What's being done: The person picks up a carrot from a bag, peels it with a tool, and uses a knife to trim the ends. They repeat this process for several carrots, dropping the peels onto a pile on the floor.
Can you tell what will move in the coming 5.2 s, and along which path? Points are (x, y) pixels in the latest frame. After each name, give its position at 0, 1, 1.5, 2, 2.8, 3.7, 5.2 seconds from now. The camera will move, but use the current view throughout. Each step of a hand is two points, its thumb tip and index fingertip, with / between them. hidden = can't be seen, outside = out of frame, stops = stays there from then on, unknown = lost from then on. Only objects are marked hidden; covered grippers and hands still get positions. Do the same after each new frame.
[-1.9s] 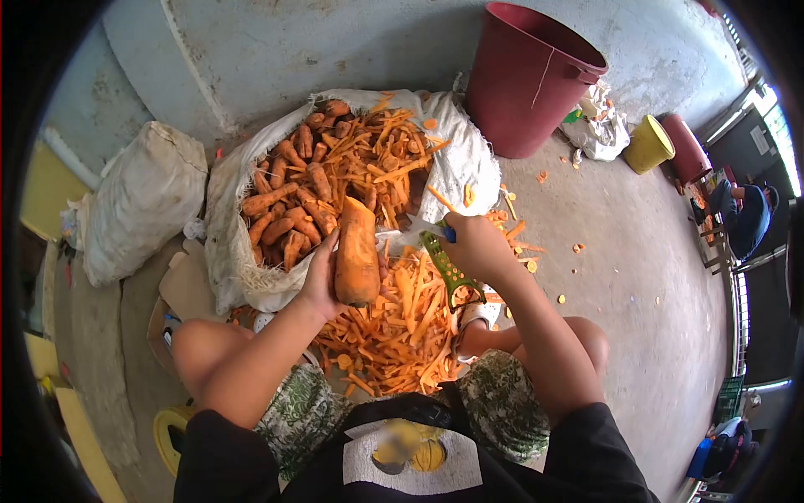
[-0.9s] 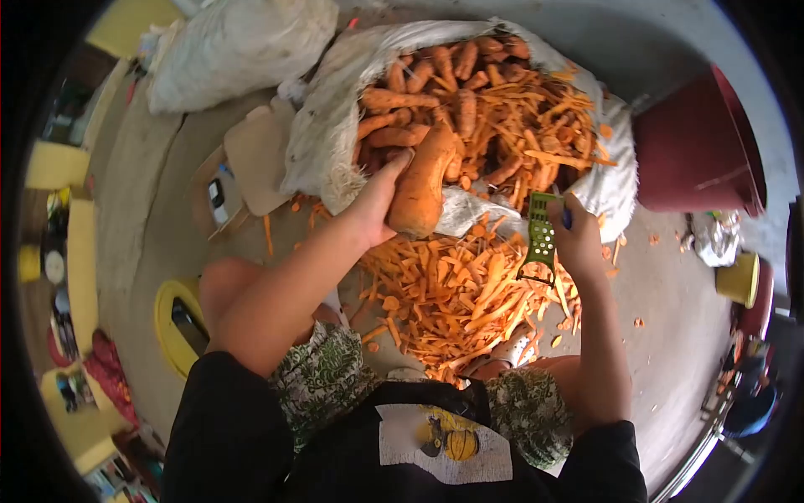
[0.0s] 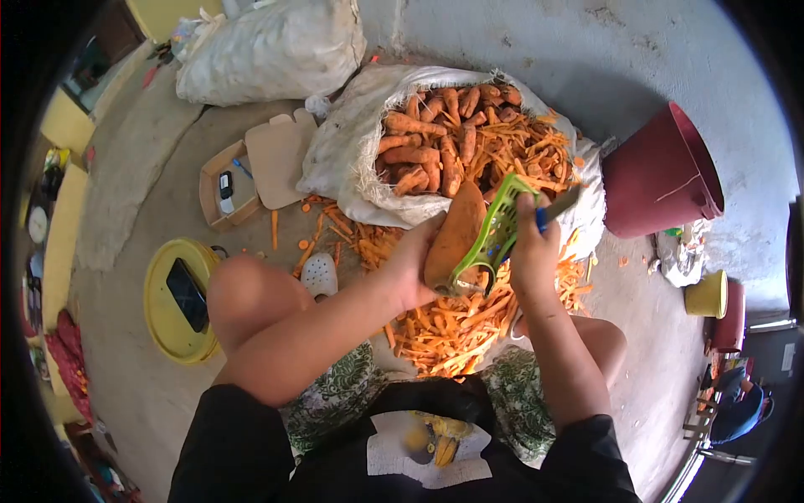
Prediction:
large carrot: (456, 236) (465, 233) (461, 248) (461, 276) (456, 245) (457, 266) (458, 256)
green peeler-grater: (492, 234) (480, 212) (553, 192) (479, 237) (516, 206) (477, 232) (492, 225)
blue-handled knife: (548, 214) (517, 187) (593, 187) (513, 222) (558, 200) (512, 215) (534, 217)
left hand: (443, 212)/(476, 216) (458, 199)/(483, 210) (458, 220)/(480, 241) (463, 229)/(484, 239) (461, 212)/(476, 233) (457, 228)/(477, 240) (464, 215)/(483, 227)
right hand: (521, 187)/(505, 196) (505, 185)/(511, 191) (580, 171)/(569, 183) (501, 209)/(510, 215) (545, 182)/(539, 198) (497, 209)/(504, 212) (520, 193)/(516, 198)

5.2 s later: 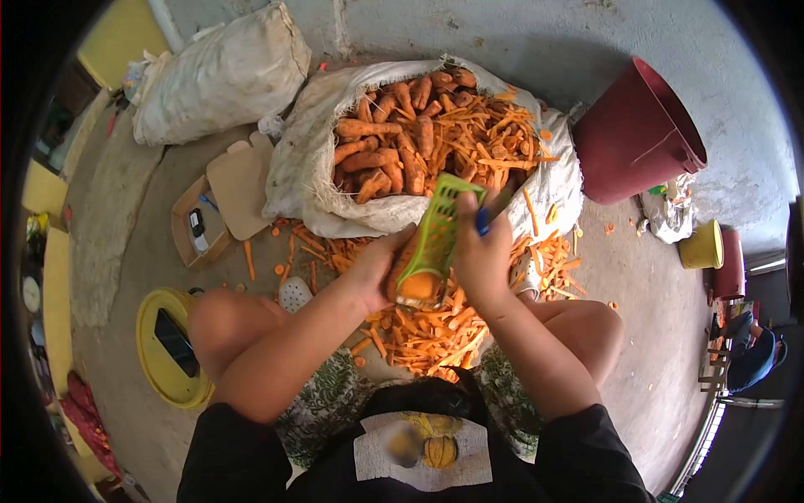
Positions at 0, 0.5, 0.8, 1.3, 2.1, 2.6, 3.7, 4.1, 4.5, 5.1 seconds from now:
large carrot: (412, 270) (412, 276) (419, 270) (414, 256) (411, 259) (413, 265) (409, 259) (407, 256) (402, 255) (406, 262)
green peeler-grater: (438, 235) (430, 241) (437, 235) (501, 188) (465, 203) (504, 189) (487, 199) (500, 190) (487, 193) (426, 238)
blue-handled knife: (485, 218) (471, 223) (477, 212) (541, 179) (510, 185) (554, 177) (532, 184) (552, 182) (531, 182) (469, 214)
left hand: (411, 226)/(435, 234) (406, 237)/(431, 240) (413, 230)/(437, 239) (404, 226)/(433, 242) (409, 221)/(436, 232) (412, 225)/(447, 245) (414, 230)/(426, 232) (415, 225)/(425, 227) (403, 219)/(417, 226) (403, 224)/(430, 227)
right hand: (463, 194)/(462, 200) (451, 205)/(455, 208) (458, 205)/(465, 206) (530, 164)/(518, 180) (492, 167)/(487, 188) (539, 153)/(528, 165) (520, 159)/(515, 165) (532, 156)/(527, 161) (513, 160)/(516, 160) (449, 194)/(449, 206)

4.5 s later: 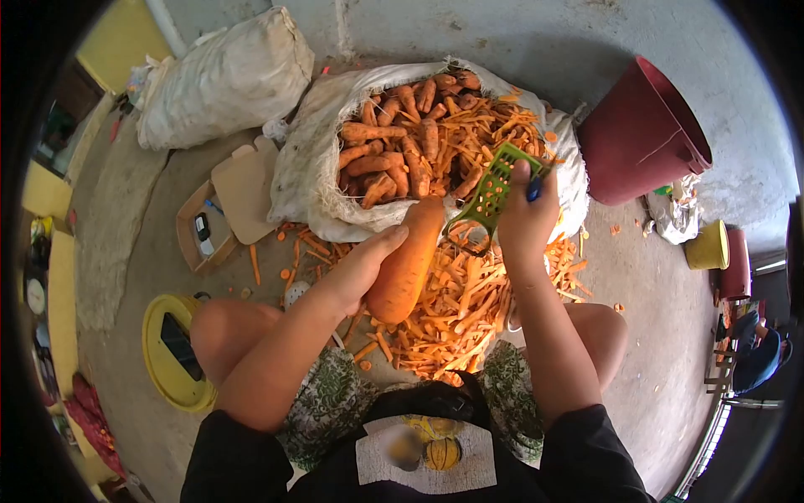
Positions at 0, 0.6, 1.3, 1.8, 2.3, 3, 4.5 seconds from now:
large carrot: (406, 262) (410, 269) (413, 266) (444, 303) (428, 286) (418, 277) (413, 285)
green peeler-grater: (491, 199) (429, 245) (453, 225) (515, 195) (436, 244) (486, 199) (420, 244)
blue-handled knife: (535, 187) (472, 221) (500, 199) (548, 188) (473, 225) (530, 182) (456, 222)
left hand: (405, 226)/(420, 232) (406, 231)/(434, 233) (410, 225)/(434, 236) (449, 253)/(464, 288) (425, 221)/(449, 234) (419, 238)/(439, 260) (413, 235)/(432, 245)
right hand: (517, 165)/(519, 165) (452, 201)/(452, 212) (480, 181)/(477, 200) (537, 179)/(533, 190) (456, 213)/(462, 208) (512, 169)/(503, 187) (439, 211)/(449, 209)

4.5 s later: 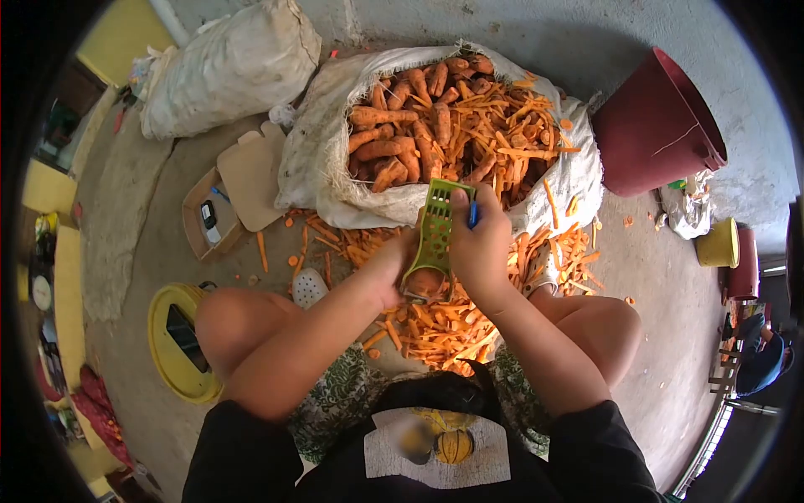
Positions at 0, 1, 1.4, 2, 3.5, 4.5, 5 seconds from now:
large carrot: (426, 277) (430, 242) (436, 247) (429, 259) (430, 264) (435, 269) (448, 297)
green peeler-grater: (435, 235) (481, 200) (491, 200) (441, 232) (506, 197) (456, 223) (552, 170)
blue-handled knife: (472, 213) (521, 179) (532, 180) (482, 212) (552, 181) (501, 199) (592, 166)
left hand: (426, 225)/(447, 236) (437, 235)/(439, 236) (440, 230)/(450, 238) (421, 216)/(446, 223) (450, 269)/(441, 243) (433, 228)/(456, 250) (447, 260)/(462, 287)
right hand: (455, 201)/(465, 198) (507, 156)/(506, 176) (513, 161)/(511, 173) (462, 195)/(471, 201) (538, 160)/(531, 177) (485, 179)/(489, 203) (578, 149)/(567, 168)

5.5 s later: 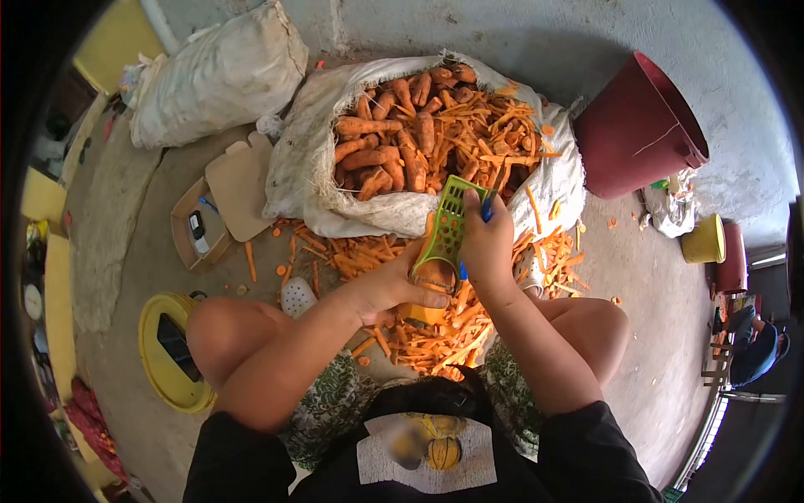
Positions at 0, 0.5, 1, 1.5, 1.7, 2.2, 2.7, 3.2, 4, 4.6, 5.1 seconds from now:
large carrot: (430, 274) (446, 287) (437, 283) (452, 296) (435, 273) (436, 283) (431, 271) (409, 239) (414, 252) (423, 263) (424, 258)
green peeler-grater: (447, 230) (541, 179) (467, 217) (557, 178) (526, 187) (461, 223) (536, 182) (471, 256) (455, 223) (440, 236) (442, 235)
blue-handled knife: (487, 207) (577, 178) (509, 205) (594, 180) (569, 186) (501, 210) (576, 178) (472, 222) (502, 194) (482, 209) (481, 214)
left hand: (447, 300)/(443, 244) (450, 326)/(457, 262) (443, 299)/(457, 260) (451, 331)/(467, 265) (441, 313)/(450, 252) (443, 302)/(451, 260) (439, 306)/(444, 248) (406, 218)/(422, 226) (403, 220)/(431, 232) (416, 229)/(446, 233) (417, 228)/(445, 234)
right hand: (470, 189)/(464, 207) (568, 165)/(558, 179) (493, 186)/(494, 209) (583, 162)/(574, 177) (562, 166)/(547, 181) (488, 191)/(490, 204) (568, 160)/(558, 179) (472, 227)/(482, 219) (479, 177)/(473, 196) (462, 192)/(461, 216) (465, 195)/(467, 217)

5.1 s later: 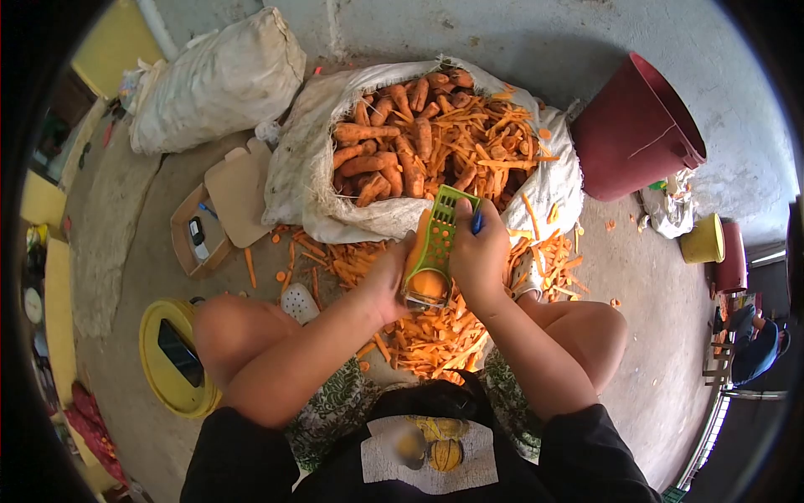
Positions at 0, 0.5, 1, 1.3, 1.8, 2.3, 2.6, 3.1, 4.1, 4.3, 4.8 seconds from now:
large carrot: (422, 264) (442, 274) (421, 263) (414, 278) (429, 276) (460, 296) (430, 268) (429, 279) (429, 253) (421, 241) (419, 230)
green peeler-grater: (438, 241) (483, 198) (501, 188) (427, 244) (439, 232) (535, 184) (493, 198) (441, 241) (505, 237) (477, 270) (455, 285)
blue-handled knife: (477, 220) (518, 185) (544, 179) (465, 220) (473, 203) (567, 181) (535, 187) (479, 223) (528, 201) (483, 226) (448, 237)
left hand: (414, 234)/(442, 240) (431, 237)/(457, 257) (412, 238)/(439, 260) (409, 231)/(435, 242) (420, 232)/(446, 244) (450, 265)/(466, 287) (425, 238)/(450, 260) (424, 239)/(450, 250) (441, 287)/(439, 244) (436, 268)/(427, 239) (424, 254)/(415, 232)
right hand: (461, 201)/(463, 223) (508, 175)/(511, 194) (531, 162)/(521, 183) (447, 202)/(451, 217) (462, 206)/(470, 210) (557, 169)/(557, 185) (516, 168)/(508, 184) (463, 217)/(472, 211) (515, 188)/(523, 205) (473, 227)/(488, 233) (455, 245)/(466, 240)

